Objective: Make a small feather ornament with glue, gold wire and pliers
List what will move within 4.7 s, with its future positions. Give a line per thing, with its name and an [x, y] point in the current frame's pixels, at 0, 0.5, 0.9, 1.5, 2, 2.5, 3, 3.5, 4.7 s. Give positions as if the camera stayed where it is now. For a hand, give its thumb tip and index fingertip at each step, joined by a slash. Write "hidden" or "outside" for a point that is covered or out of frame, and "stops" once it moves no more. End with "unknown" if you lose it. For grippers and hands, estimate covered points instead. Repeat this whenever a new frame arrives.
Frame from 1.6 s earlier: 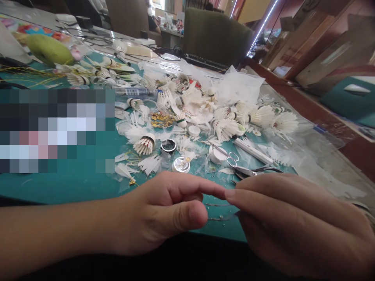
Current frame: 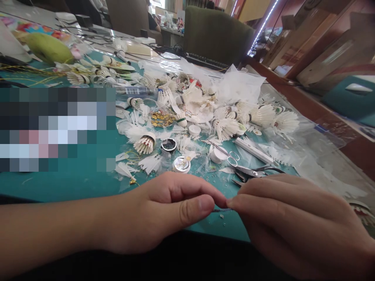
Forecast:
thin metal tweezers: [225, 210] [231, 202] [236, 198] [236, 195] [225, 206] [240, 201] [228, 186] [214, 175] [213, 177]
left hand: [224, 204]/[238, 211] [221, 202]/[234, 209] [217, 213]/[229, 212] [205, 225]/[179, 238] [238, 230]/[213, 225] [229, 222]/[207, 233] [212, 249]/[179, 254] [211, 277]/outside [192, 266]/outside
right hand: [246, 206]/[231, 219] [250, 197]/[234, 206] [252, 195]/[235, 204] [253, 192]/[238, 200] [239, 203]/[224, 206] [258, 194]/[240, 193] [238, 185]/[248, 202] [228, 180]/[225, 189] [225, 179]/[226, 191]

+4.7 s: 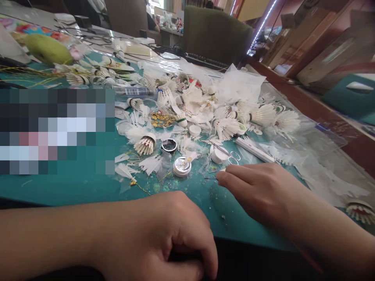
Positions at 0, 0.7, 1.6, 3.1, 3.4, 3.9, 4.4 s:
thin metal tweezers: [214, 177] [218, 176] [222, 176] [219, 173] stops
left hand: [194, 268]/outside [197, 263]/outside outside [197, 264]/outside [196, 267]/outside outside [197, 265]/outside
right hand: [227, 179]/[227, 191] [236, 179]/[232, 191] [230, 177]/[235, 190] [231, 177]/[239, 193] [229, 177]/[236, 193] [232, 177]/[239, 194] [234, 178]/[239, 195]

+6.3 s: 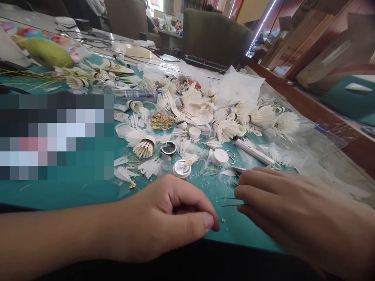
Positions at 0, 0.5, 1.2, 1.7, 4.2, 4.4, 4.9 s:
thin metal tweezers: [229, 203] [230, 206] [242, 183] stops
red-handled pliers: hidden [252, 198] [252, 198] [252, 198] [291, 153] [278, 153] [287, 216]
black-handled scissors: [240, 169] [240, 169] [240, 169] [255, 174] [289, 175] stops
left hand: [214, 227]/[214, 240] [218, 255]/[211, 263] [221, 259]/[212, 265] [225, 254]/[205, 257] [219, 252]/[211, 261] [222, 246]/[213, 254] [216, 233]/[219, 247]

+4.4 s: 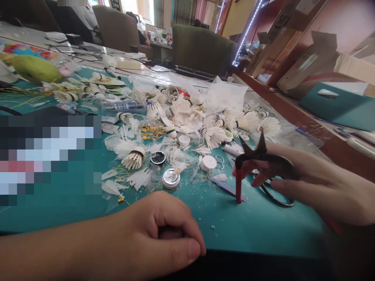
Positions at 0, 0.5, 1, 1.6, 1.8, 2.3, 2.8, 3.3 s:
red-handled pliers: [258, 158] [262, 219] [234, 203] [230, 204] [229, 203] [228, 202] [229, 197] [230, 199]
left hand: [205, 255]/[201, 264] [201, 242]/[206, 256] [204, 230]/[209, 244] [202, 227]/[206, 243] [202, 226]/[207, 242] [200, 233]/[206, 238] [202, 231]/[209, 233] [203, 225]/[209, 235]
right hand: [264, 172]/[240, 159] [253, 182]/[237, 175] [251, 172]/[240, 172] [255, 180]/[238, 175] [253, 176]/[241, 175] [246, 177]/[238, 176] [249, 174]/[233, 172] [251, 175]/[230, 170]

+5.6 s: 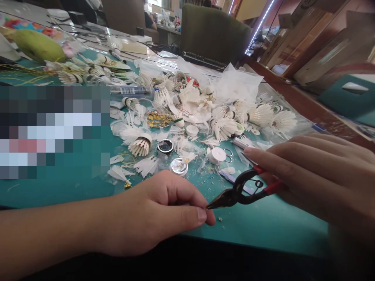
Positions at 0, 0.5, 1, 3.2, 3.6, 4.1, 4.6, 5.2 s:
red-handled pliers: hidden [241, 191] [244, 188] [239, 185] [239, 183] [238, 185] [237, 186] [235, 186]
small gold wire piece: hidden hidden hidden [203, 198] [203, 195] [207, 196] stops
left hand: [208, 216]/[213, 232] [217, 219]/[206, 235] [216, 206]/[215, 230] [212, 203]/[197, 207] [212, 203]/[197, 206] [212, 208]/[193, 207] [213, 203]/[195, 203] [205, 205]/[195, 205]

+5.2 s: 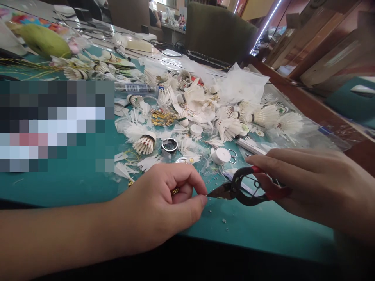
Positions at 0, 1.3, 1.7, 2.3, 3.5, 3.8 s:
red-handled pliers: [241, 187] [241, 186] [245, 178] [246, 172] [238, 173] [237, 173]
small gold wire piece: [214, 197] [214, 194] [217, 184] [218, 179] [211, 174] [208, 171]
left hand: [210, 205]/[200, 206] [193, 193]/[200, 198] [182, 122]/[207, 141] [191, 161]/[198, 167] [193, 169]/[190, 185] [192, 169]/[189, 185]
right hand: [263, 171]/[251, 172] [261, 168]/[248, 167] [261, 160]/[251, 158] [267, 155]/[253, 149] [261, 159]/[247, 156] [265, 163]/[246, 157]

